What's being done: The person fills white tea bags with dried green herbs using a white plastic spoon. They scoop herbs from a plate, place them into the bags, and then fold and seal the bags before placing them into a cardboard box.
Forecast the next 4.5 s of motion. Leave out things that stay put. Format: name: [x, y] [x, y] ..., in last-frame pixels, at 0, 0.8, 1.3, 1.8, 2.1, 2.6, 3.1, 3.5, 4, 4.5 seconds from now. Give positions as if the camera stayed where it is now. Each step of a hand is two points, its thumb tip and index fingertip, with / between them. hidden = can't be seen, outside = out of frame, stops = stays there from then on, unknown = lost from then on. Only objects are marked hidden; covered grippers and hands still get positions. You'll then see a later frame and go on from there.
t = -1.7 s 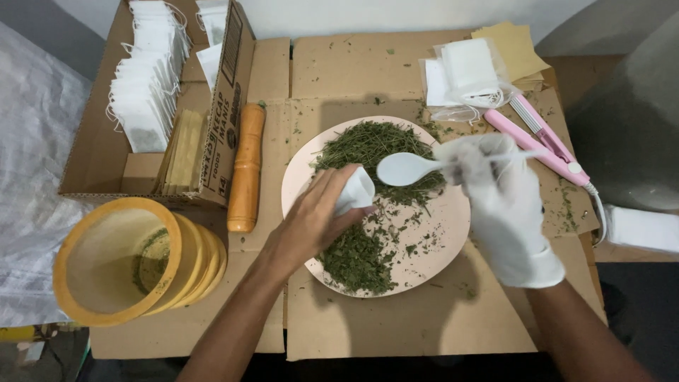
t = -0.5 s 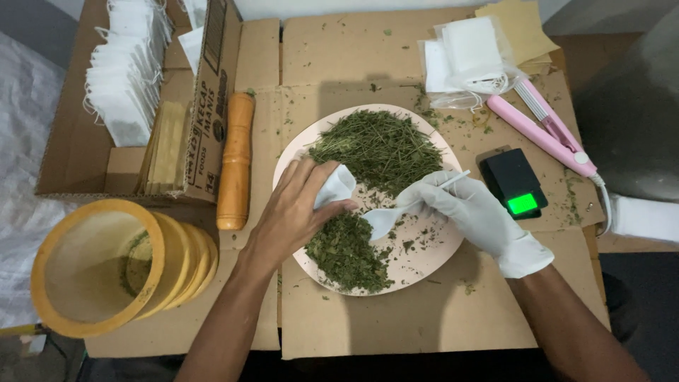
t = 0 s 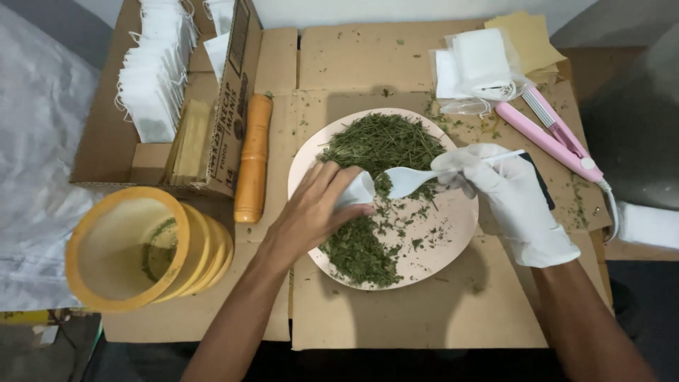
white plastic spoon: [433, 175] [389, 161] [406, 177] [419, 189] [401, 200] [412, 215] [440, 175] [410, 170] [379, 167] [394, 186]
white tea bag: [356, 191] [358, 189] [355, 187] [344, 184] [343, 184] [345, 186] [352, 190] [356, 192] [355, 189] [352, 185]
left hand: [371, 214]/[363, 175] [368, 214]/[360, 177] [366, 208]/[360, 174] [361, 197]/[350, 167] [362, 200]/[352, 167] [360, 202]/[350, 169] [369, 209]/[358, 173] [371, 213]/[360, 171] [370, 208]/[360, 175] [365, 201]/[358, 169]
right hand: [450, 157]/[439, 161] [374, 152]/[369, 161] [400, 151]/[395, 161] [421, 179]/[418, 182] [396, 201]/[387, 194] [408, 207]/[403, 213] [467, 155]/[448, 169] [435, 164]/[413, 169] [371, 176]/[378, 188] [399, 190]/[394, 185]

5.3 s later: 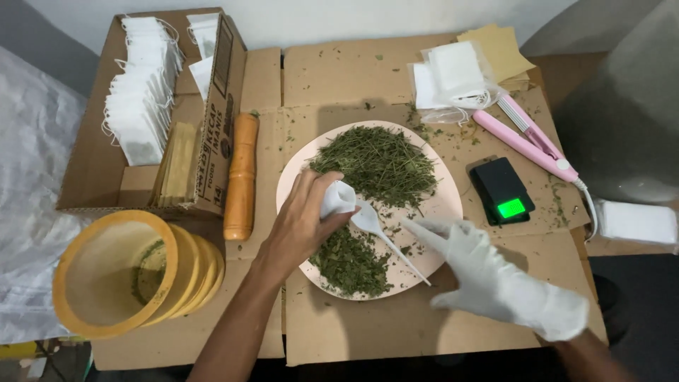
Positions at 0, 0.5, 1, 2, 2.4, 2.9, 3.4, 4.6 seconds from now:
white plastic spoon: [386, 240] [386, 240] [386, 240] [386, 240] [386, 240] [386, 240] [380, 223] [390, 232]
white tea bag: [337, 199] [358, 195] [385, 177] [382, 179] [371, 194] [348, 195] [315, 197] [313, 202]
left hand: [351, 211]/[341, 179] [390, 224]/[376, 177] [371, 181]/[371, 177] [362, 177]/[364, 169] [365, 183]/[376, 174] [373, 205]/[359, 175] [338, 206]/[325, 174] [334, 212]/[321, 174]
right hand: [426, 308]/[407, 217] [373, 182]/[374, 182] [401, 170]/[398, 163] [392, 178]/[391, 173] [363, 196]/[375, 199] [362, 216]/[358, 195] [390, 243]/[394, 227] [393, 213]/[393, 237]

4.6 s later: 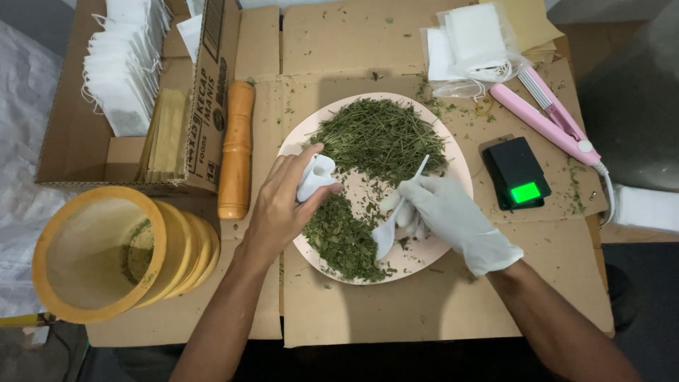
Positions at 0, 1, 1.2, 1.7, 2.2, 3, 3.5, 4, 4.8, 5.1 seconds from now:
white plastic spoon: [397, 211] [419, 153] [403, 147] [364, 148] [348, 136] [425, 181] [417, 186] [378, 151] [386, 207] [384, 213]
white tea bag: [315, 177] [326, 188] [326, 190] [328, 188] [324, 186] [317, 181] [321, 184] stops
left hand: [337, 188]/[324, 146] [347, 201]/[340, 161] [349, 202]/[345, 161] [346, 203]/[338, 159] [345, 200]/[335, 168] [344, 192]/[329, 155] [346, 197]/[333, 157] [345, 201]/[334, 162] [345, 195]/[333, 157] [344, 194]/[334, 158]
right hand: [401, 191]/[399, 216] [451, 126]/[428, 138] [429, 115]/[404, 137] [363, 119]/[356, 148] [336, 145]/[339, 152] [436, 160]/[418, 174] [431, 162]/[412, 178] [375, 128]/[367, 153] [391, 222]/[391, 210] [402, 226]/[384, 204]

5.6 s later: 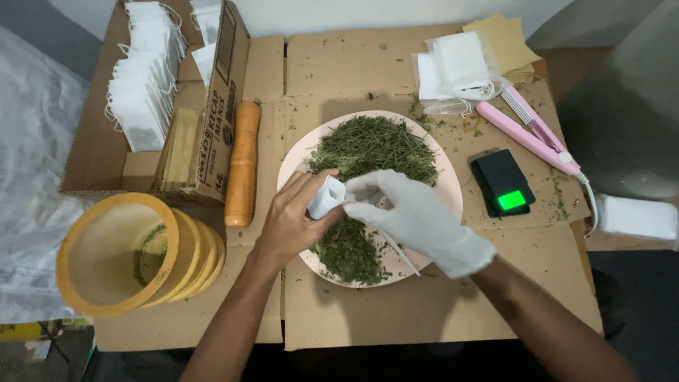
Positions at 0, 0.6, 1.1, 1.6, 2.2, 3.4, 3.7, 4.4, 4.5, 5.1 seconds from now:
white tea bag: [327, 197] [355, 173] [375, 169] [376, 167] [378, 175] [374, 170] [370, 165] [389, 173] [388, 162] [379, 168]
left hand: [345, 205]/[339, 172] [344, 166]/[345, 160] [357, 172]/[357, 162] [363, 181]/[362, 164] [360, 179]/[361, 175] [356, 178]/[362, 174] [357, 175]/[362, 172] [360, 180]/[360, 169] stops
right hand: [346, 210]/[346, 187] [375, 151]/[372, 151] [388, 159]/[388, 158] [372, 188]/[372, 182] [359, 195]/[359, 186] [378, 174]/[380, 170] [367, 194]/[371, 182] [363, 194]/[378, 172] [359, 192]/[371, 169] [366, 195]/[369, 176]

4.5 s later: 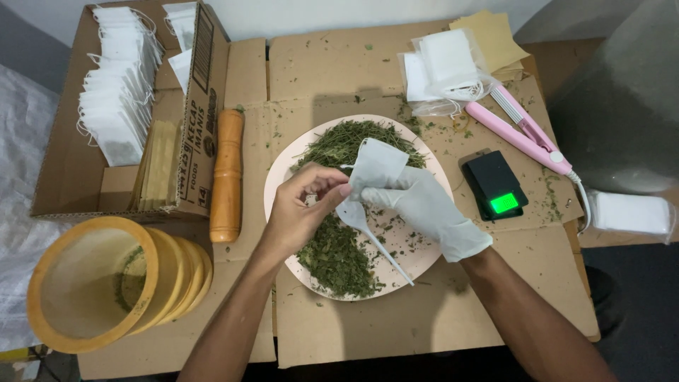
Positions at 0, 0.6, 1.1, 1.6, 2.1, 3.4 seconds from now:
white tea bag: [376, 170] [367, 177] [361, 179] [351, 182] [362, 196] [495, 166]
left hand: [348, 191]/[347, 180] [347, 193]/[349, 185] [354, 201]/[353, 193] [357, 203]/[360, 192] [362, 209]/[364, 210] [356, 200]/[355, 195]
right hand: [346, 204]/[358, 179] [353, 207]/[356, 185] [358, 198]/[359, 188] [360, 200]/[368, 186] [375, 172]/[372, 164] [536, 145]/[555, 123]

